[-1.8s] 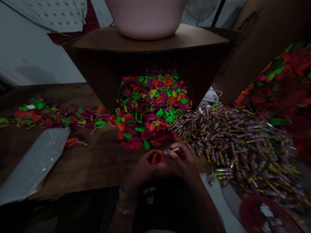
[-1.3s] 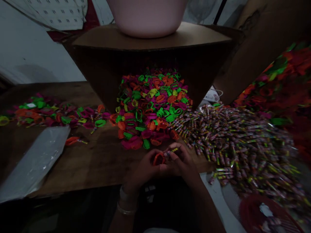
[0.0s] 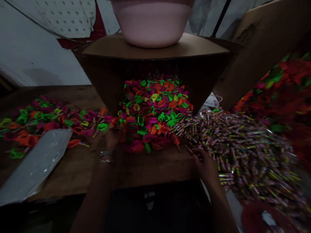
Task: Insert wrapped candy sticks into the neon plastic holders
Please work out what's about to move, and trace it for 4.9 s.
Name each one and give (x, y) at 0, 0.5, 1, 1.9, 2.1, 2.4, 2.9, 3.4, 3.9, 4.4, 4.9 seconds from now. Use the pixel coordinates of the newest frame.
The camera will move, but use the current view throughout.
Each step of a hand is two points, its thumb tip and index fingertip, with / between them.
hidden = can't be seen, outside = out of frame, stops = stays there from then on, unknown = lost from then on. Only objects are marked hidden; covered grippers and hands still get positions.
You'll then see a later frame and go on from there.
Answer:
orange plastic holder: hidden (151, 146) (161, 158) (157, 162) (156, 161) (127, 133) hidden hidden hidden hidden hidden
wrapped candy stick: hidden hidden (172, 152) (169, 156) (167, 156) hidden hidden hidden hidden hidden hidden
magenta plastic holder: hidden hidden hidden hidden hidden hidden hidden (159, 148) (154, 159) (157, 157) (160, 163)
wrapped candy stick: hidden hidden hidden hidden hidden hidden hidden (170, 148) (169, 157) (173, 153) (173, 159)
left hand: (125, 126)/(122, 131) (154, 150)/(146, 134) (163, 159)/(159, 152) (161, 157)/(162, 162) (165, 161)/(163, 159) (124, 137)/(136, 137) (145, 137)/(148, 136) (157, 144)/(156, 142) (155, 148)/(162, 148) (165, 157)/(163, 151) (170, 169)/(167, 162)
right hand: (193, 154)/(190, 150) (181, 148)/(180, 149) (172, 152)/(173, 149) (166, 158)/(167, 156) (167, 158)/(166, 156) (180, 153)/(185, 138) (196, 145)/(191, 144) (166, 151)/(162, 145) (167, 164)/(165, 147) (172, 156)/(169, 152) (175, 157)/(171, 157)

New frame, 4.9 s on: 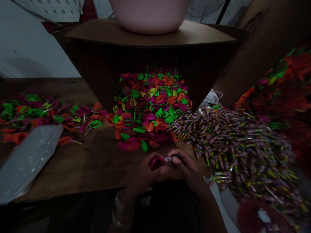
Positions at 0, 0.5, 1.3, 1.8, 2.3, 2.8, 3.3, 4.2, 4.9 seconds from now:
magenta plastic holder: hidden hidden hidden (142, 144) (158, 158) (155, 165) (156, 167) (158, 164) (112, 140)
wrapped candy stick: hidden hidden hidden (177, 144) (170, 156) (172, 161) (167, 161) (167, 162) (106, 127)
left hand: (167, 169)/(164, 162) (168, 160)/(167, 160) (139, 143)/(137, 138) (147, 148)/(141, 135) (161, 161)/(159, 148) (167, 171)/(162, 163) (170, 177)/(162, 169) (166, 168)/(164, 169) (117, 143)/(124, 142)
right hand: (173, 156)/(169, 157) (172, 156)/(168, 156) (191, 146)/(185, 144) (172, 146)/(175, 143) (171, 153)/(167, 146) (168, 163)/(167, 160) (168, 160)/(163, 161) (168, 162)/(166, 163) (173, 163)/(169, 153)

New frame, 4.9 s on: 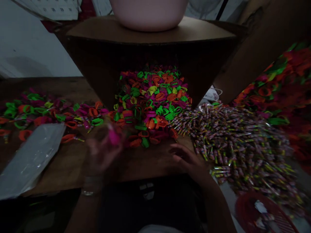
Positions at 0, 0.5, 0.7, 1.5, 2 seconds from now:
orange plastic holder: (136, 142) (136, 142) (139, 143) (156, 156) (155, 159)
left hand: (119, 139)/(126, 138) (136, 144)/(137, 140) (135, 143)/(138, 137) (157, 153)/(161, 153) (156, 162)/(162, 159)
right hand: (173, 158)/(170, 148) (174, 129)/(170, 127) (168, 126)/(168, 125) (168, 152)/(164, 149) (170, 156)/(164, 154)

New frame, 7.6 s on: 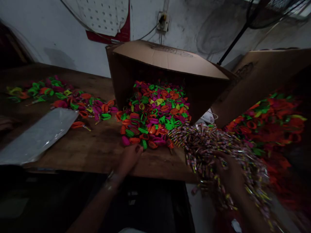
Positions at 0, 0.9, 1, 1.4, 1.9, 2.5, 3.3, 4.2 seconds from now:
green plastic holder: (144, 144) (139, 147) (142, 147) (155, 158) (153, 154) (148, 153) (91, 116) (91, 116)
wrapped candy stick: hidden (159, 151) (157, 151) (161, 150) (167, 158) (161, 158) (93, 109) hidden
left hand: (141, 148)/(142, 150) (141, 144)/(141, 142) (144, 144)/(143, 143) (160, 167)/(159, 153) (158, 160)/(158, 156) (157, 155)/(155, 157) (137, 141)/(135, 140) (138, 141)/(139, 135)
right hand: (215, 154)/(212, 152) (159, 151)/(156, 147) (156, 151)/(153, 147) (164, 150)/(161, 147) (171, 154)/(165, 152) (164, 153)/(157, 152) (174, 138)/(170, 136) (143, 152)/(143, 148)

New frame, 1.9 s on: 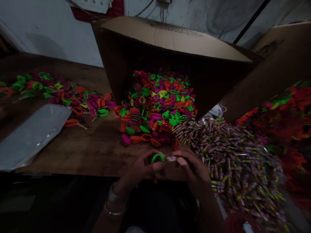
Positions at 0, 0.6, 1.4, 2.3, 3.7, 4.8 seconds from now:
green plastic holder: (158, 159) (152, 156) (80, 115) stops
wrapped candy stick: (173, 159) (165, 157) (85, 104) hidden hidden hidden
wrapped candy stick: hidden hidden hidden (145, 157) (146, 136) hidden
magenta plastic holder: (126, 139) (126, 139) (126, 139) (126, 139) (126, 139) (142, 144)
left hand: (164, 165)/(163, 158) (162, 158)/(160, 159) (138, 139)/(136, 138) (139, 142)/(140, 133) (144, 144)/(145, 147) (146, 147)/(145, 139)
right hand: (178, 157)/(172, 156) (170, 155)/(162, 154) (179, 135)/(175, 132) (145, 154)/(145, 149) (166, 147)/(167, 137) (177, 132)/(174, 132)

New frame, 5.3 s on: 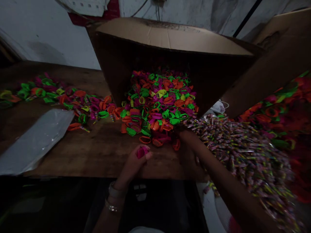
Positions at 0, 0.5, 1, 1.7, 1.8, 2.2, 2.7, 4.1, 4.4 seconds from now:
orange plastic holder: (145, 140) (145, 140) (145, 140) (145, 140) (145, 140) (145, 140) (145, 140) (144, 152) (146, 151)
left hand: (152, 153)/(148, 150) (151, 154)/(149, 153) (152, 159)/(150, 155) (153, 161)/(152, 157) (154, 159)/(151, 156) (157, 156)/(151, 149) (145, 144)/(147, 138) (153, 150)/(152, 151) (155, 157)/(150, 147)
right hand: (178, 136)/(174, 134) (179, 141)/(177, 141) (160, 153)/(156, 150) (161, 155)/(158, 155) (161, 154)/(156, 156) (164, 152)/(157, 150) (183, 135)/(178, 134) (160, 151)/(154, 154) (159, 152)/(153, 152)

